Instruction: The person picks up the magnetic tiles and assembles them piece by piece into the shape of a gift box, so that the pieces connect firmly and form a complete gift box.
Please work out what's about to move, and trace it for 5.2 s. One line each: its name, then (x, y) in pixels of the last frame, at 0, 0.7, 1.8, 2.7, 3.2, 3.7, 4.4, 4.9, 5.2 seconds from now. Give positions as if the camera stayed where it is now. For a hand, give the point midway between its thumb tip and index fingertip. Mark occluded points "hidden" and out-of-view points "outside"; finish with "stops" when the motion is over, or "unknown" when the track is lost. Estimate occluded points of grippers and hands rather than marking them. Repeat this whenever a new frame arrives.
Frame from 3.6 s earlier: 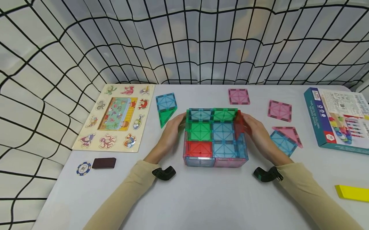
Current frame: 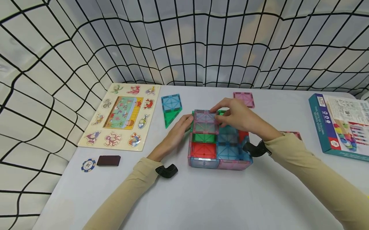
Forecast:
pink square magnetic tile: (244, 99) (244, 99) (244, 100) (259, 112) (247, 106) (234, 117) (230, 117) stops
green square magnetic tile: (221, 114) (221, 114) (221, 114) (221, 114) (221, 114) (221, 114) (221, 114) (230, 116) (229, 115)
right hand: (206, 116) (208, 119) (236, 99) (259, 102) (247, 96) (231, 105) (226, 113) (222, 114) (221, 109)

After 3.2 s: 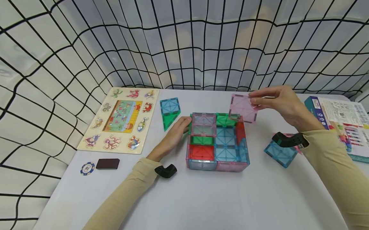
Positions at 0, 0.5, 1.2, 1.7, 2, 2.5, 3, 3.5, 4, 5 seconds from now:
pink square magnetic tile: (243, 108) (231, 120) (226, 120) (226, 119) (226, 117) (234, 111) (238, 95) (215, 105) (215, 104) (230, 101)
green square magnetic tile: (225, 120) (225, 120) (225, 120) (225, 118) (224, 117) (232, 110) (237, 95) (214, 105) (208, 108) (163, 139)
left hand: (185, 119) (185, 119) (185, 119) (185, 118) (185, 118) (185, 119) (182, 105) (201, 104) (197, 107) (154, 134)
right hand: (243, 99) (228, 108) (223, 115) (219, 116) (218, 112) (230, 103) (237, 90) (216, 97) (212, 101) (226, 98)

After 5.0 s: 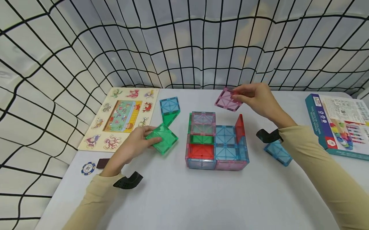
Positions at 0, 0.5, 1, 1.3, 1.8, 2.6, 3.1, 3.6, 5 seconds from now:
pink square magnetic tile: (229, 100) (226, 112) (226, 113) (225, 118) (226, 118) (225, 119) (225, 119) (221, 120) (225, 118)
green square magnetic tile: (162, 139) (170, 152) stops
left hand: (154, 134) (161, 143) (197, 114) (202, 117) (203, 117) (201, 115) (193, 113) (193, 122) (198, 126)
right hand: (225, 96) (220, 109) (219, 110) (218, 114) (218, 114) (218, 115) (208, 118) (205, 125) (216, 114)

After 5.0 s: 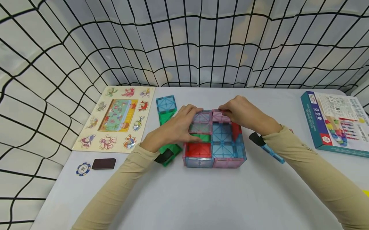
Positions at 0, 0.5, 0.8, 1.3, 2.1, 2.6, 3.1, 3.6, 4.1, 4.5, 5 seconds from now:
green square magnetic tile: (169, 150) (169, 150) (169, 150) (169, 150) (169, 150) (168, 151) (167, 150) (176, 124) (228, 108) (228, 114) (226, 121)
left hand: (195, 125) (195, 125) (196, 124) (196, 123) (189, 118) (168, 138) (163, 143) (175, 120) (199, 119) (197, 121) (197, 123)
right hand: (213, 113) (213, 114) (213, 114) (213, 115) (222, 108) (214, 120) (210, 126) (191, 124) (223, 102) (222, 106) (224, 112)

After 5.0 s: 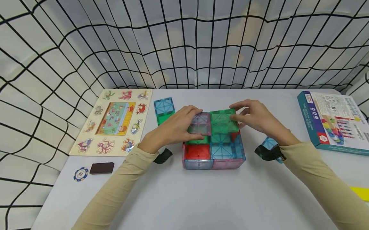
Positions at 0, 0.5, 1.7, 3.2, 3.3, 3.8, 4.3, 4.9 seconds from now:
pink square magnetic tile: (199, 124) (199, 124) (199, 124) (199, 124) (199, 124) (216, 122) (221, 124) (232, 139)
green square magnetic tile: (224, 122) (224, 123) (224, 125) (225, 124) (225, 124) (234, 139) (232, 147) (210, 157)
left hand: (196, 124) (196, 125) (211, 124) (182, 152) (184, 151) (174, 135) (177, 140) (193, 116)
right hand: (222, 113) (212, 125) (214, 125) (223, 113) (226, 114) (246, 138) (239, 152) (209, 188)

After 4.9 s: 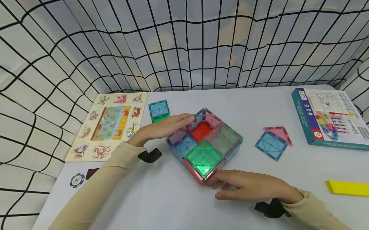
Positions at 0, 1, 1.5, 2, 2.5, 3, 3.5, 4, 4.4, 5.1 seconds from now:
pink square magnetic tile: (224, 139) hidden hidden (214, 146) stops
pink square magnetic tile: (213, 174) (194, 169) stops
green square magnetic tile: (204, 158) (193, 151) (192, 150) (191, 152) (192, 151) stops
left hand: (187, 117) (195, 147) (188, 144) (196, 184) (193, 176) (187, 173) (187, 175) (187, 176) (185, 169) (170, 151)
right hand: (203, 189) (194, 159) (188, 144) (174, 147) (175, 147) (175, 145) (174, 144) (174, 143) (182, 138) (217, 114)

